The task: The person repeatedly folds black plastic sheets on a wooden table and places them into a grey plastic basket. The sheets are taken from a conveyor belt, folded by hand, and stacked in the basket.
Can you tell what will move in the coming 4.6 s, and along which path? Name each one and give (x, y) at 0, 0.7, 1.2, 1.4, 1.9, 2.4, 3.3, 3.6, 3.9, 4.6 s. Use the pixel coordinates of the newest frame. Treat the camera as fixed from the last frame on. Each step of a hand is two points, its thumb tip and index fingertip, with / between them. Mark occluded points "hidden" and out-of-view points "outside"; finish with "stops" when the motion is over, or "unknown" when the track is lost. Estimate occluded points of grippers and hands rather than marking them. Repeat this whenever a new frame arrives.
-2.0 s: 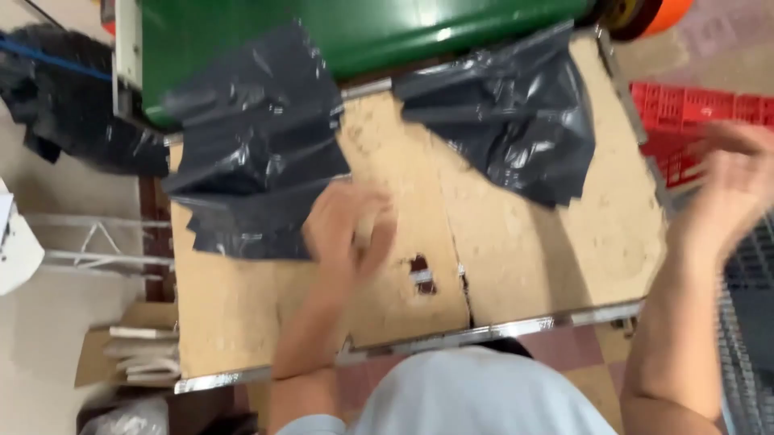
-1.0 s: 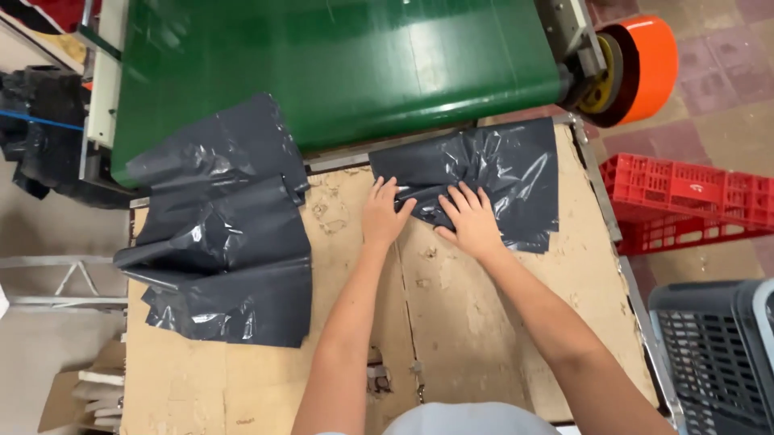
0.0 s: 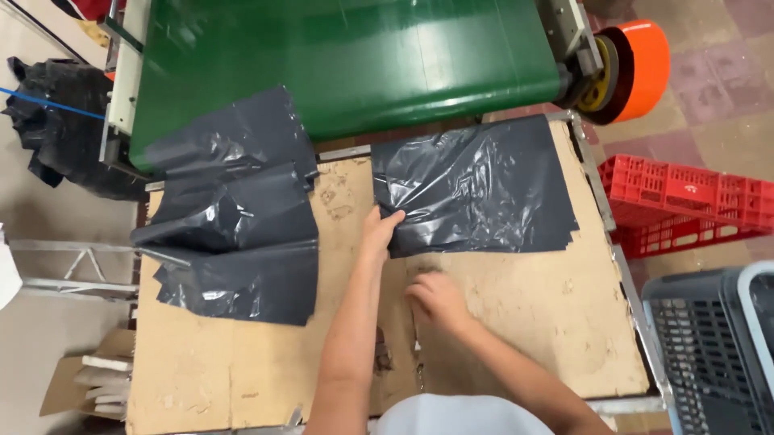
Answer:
black plastic sheet: (472, 193) (411, 280) outside outside (442, 307) (446, 276) (440, 322) (447, 333) (438, 327) (502, 321)
left hand: (408, 212)/(394, 204) (345, 354)/(340, 342) outside outside (341, 238)/(334, 231) (365, 219)/(349, 207) (360, 286)/(352, 276) (430, 319)/(413, 284) (403, 374)/(383, 323) (431, 284)/(432, 293)
right hand: (419, 286)/(416, 280) (499, 292)/(507, 286) outside outside (527, 243)/(503, 220) (479, 187)/(478, 148) (511, 359)/(504, 340) (420, 309)/(426, 278) (483, 293)/(504, 260) (524, 370)/(515, 368)

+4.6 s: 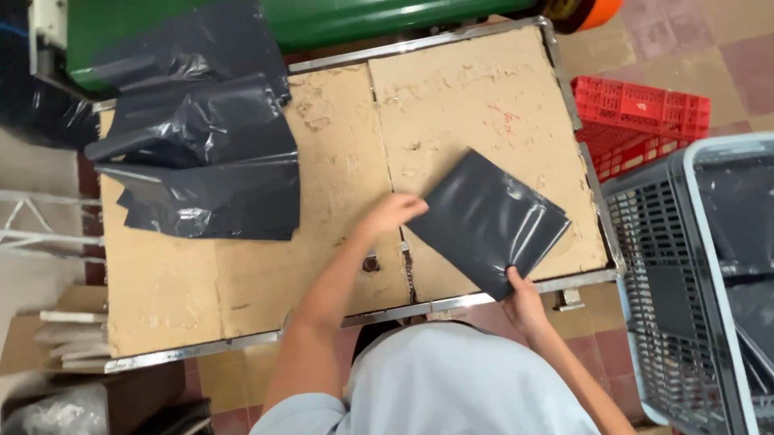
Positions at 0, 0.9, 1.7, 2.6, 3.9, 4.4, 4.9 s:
black plastic sheet: (200, 127) (195, 132) (149, 171) (135, 410) (244, 209) (220, 250) (234, 248)
left hand: (421, 191)/(419, 205) (191, 260)/(195, 256) (212, 232)/(217, 223) outside (192, 186)/(196, 178) (120, 230)/(161, 221) (212, 322)/(207, 311)
right hand: (507, 268)/(498, 269) (294, 137)/(300, 139) (217, 195)/(232, 182) (361, 374)/(352, 355) (280, 111)/(273, 90) (308, 248)/(288, 247) (262, 308)/(238, 276)

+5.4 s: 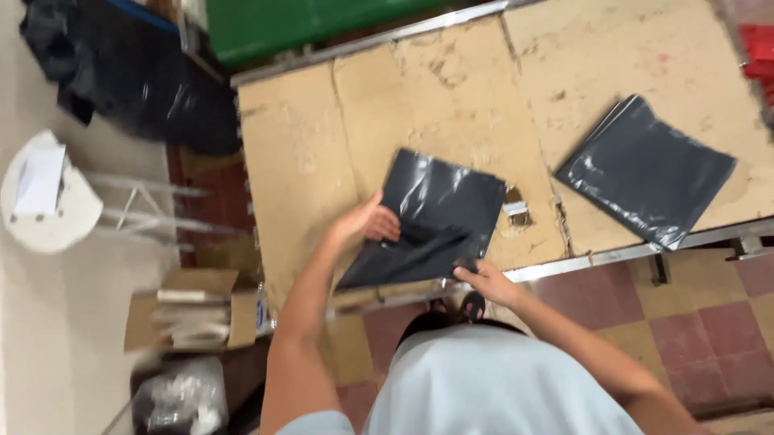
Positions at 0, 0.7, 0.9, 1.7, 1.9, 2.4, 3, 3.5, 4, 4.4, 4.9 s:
black plastic sheet: (647, 172) (647, 172) (647, 172) (643, 175) (725, 190) outside hidden hidden hidden hidden hidden
black plastic sheet: (429, 224) (494, 217) (589, 199) (646, 176) (732, 190) outside outside outside hidden hidden hidden
left hand: (383, 197)/(403, 229) (453, 216)/(441, 212) (532, 186)/(515, 174) (610, 146)/(583, 130) (700, 157)/(698, 140) outside outside (724, 187)/(722, 176) (649, 218)/(644, 211) (462, 264)/(453, 261) (428, 254)/(426, 254)
right hand: (452, 279)/(445, 272) (516, 239)/(524, 231) (615, 223)/(626, 212) (703, 203)/(755, 180) (764, 196)/outside outside outside outside (736, 199)/(744, 186) (549, 227)/(545, 221) (555, 185)/(548, 182)

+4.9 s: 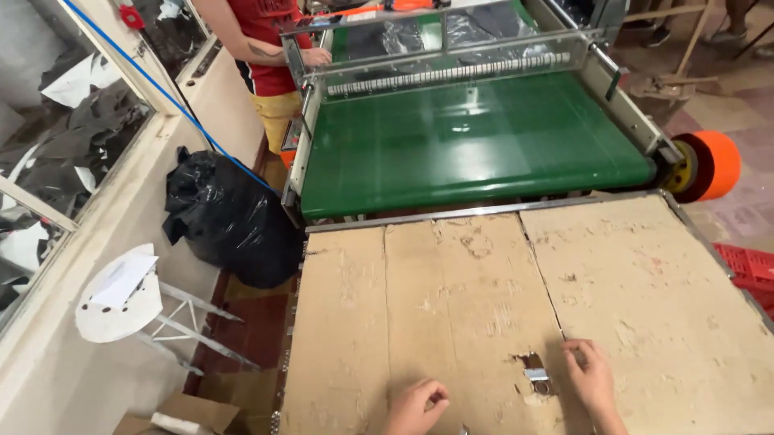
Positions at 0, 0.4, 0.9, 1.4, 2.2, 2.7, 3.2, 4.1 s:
black plastic sheet: (381, 40) (381, 40) (381, 40) (402, 146) (333, 314) (363, 354) (349, 362) outside
black plastic sheet: (484, 27) (484, 27) (484, 27) (549, 128) (625, 298) (629, 310) stops
left hand: (443, 401)/(441, 401) (431, 330)/(431, 329) (415, 243)/(413, 246) (389, 217)/(399, 222) outside (347, 354)/(340, 323) (303, 409)/(309, 403) outside
right hand: (569, 353)/(563, 350) (563, 289)/(559, 288) (560, 232)/(558, 232) (566, 189)/(550, 206) outside (485, 388)/(502, 381) (462, 421)/(476, 402) outside

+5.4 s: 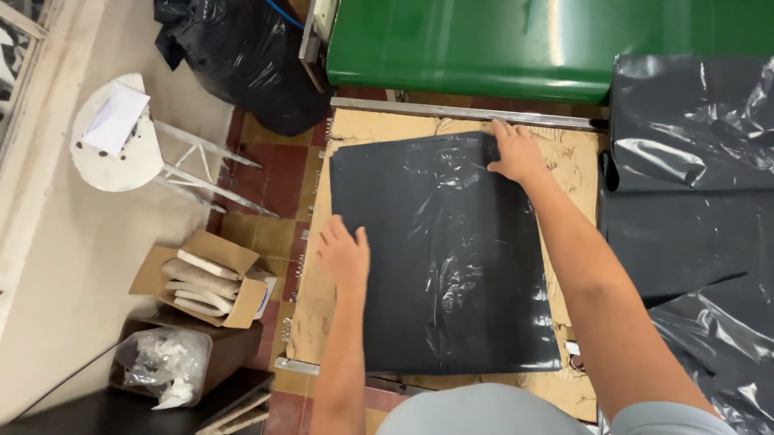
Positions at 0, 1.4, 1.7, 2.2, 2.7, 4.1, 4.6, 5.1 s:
black plastic sheet: (441, 254) (435, 305) (444, 306) (452, 301) (411, 328) stops
black plastic sheet: (699, 242) (699, 242) (699, 242) (699, 242) (699, 242) (691, 302) (746, 317) (754, 434)
left hand: (361, 231)/(343, 225) (399, 363)/(380, 311) (385, 389)/(377, 381) (391, 299)/(390, 296) (463, 309)/(455, 289) outside outside outside
right hand: (489, 168)/(493, 124) (477, 288)/(492, 252) (415, 401)/(412, 360) (483, 349)/(480, 338) (728, 426)/(720, 415) outside outside outside

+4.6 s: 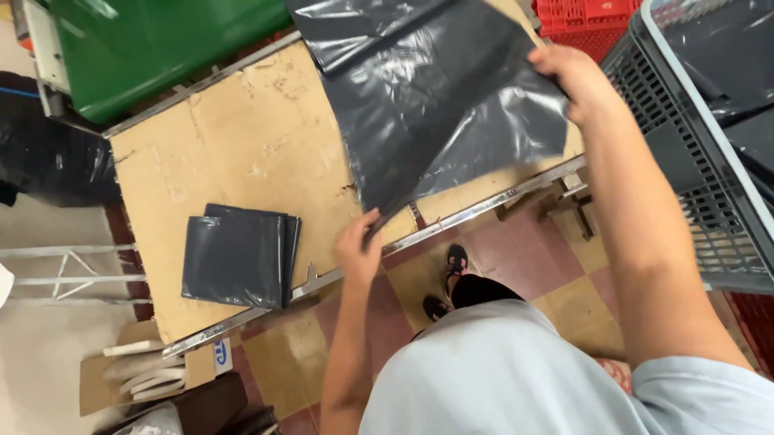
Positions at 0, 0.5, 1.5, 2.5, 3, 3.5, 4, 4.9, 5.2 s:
black plastic sheet: (239, 256) (239, 256) (239, 256) (239, 256) (239, 256) (239, 256) (239, 256) (238, 250) (203, 272)
black plastic sheet: (435, 97) (447, 157) (420, 124) (424, 157) (427, 167) (450, 149) (466, 146) (367, 203) (251, 208)
left hand: (376, 237)/(379, 223) (352, 269)/(355, 249) (329, 87)/(317, 91) (351, 175)/(327, 167) (424, 207)/(415, 208) (399, 139)/(396, 150) (412, 133)/(403, 126) (185, 249)/(188, 245) (148, 262)/(160, 248)
right hand: (539, 79)/(534, 65) (617, 154)/(614, 149) (434, 31)/outside (502, 167)/(491, 160) (427, 230)/(414, 215) (481, 161)/(477, 171) (472, 163)/(489, 162) (360, 193)/(363, 184) (249, 218)/(263, 201)

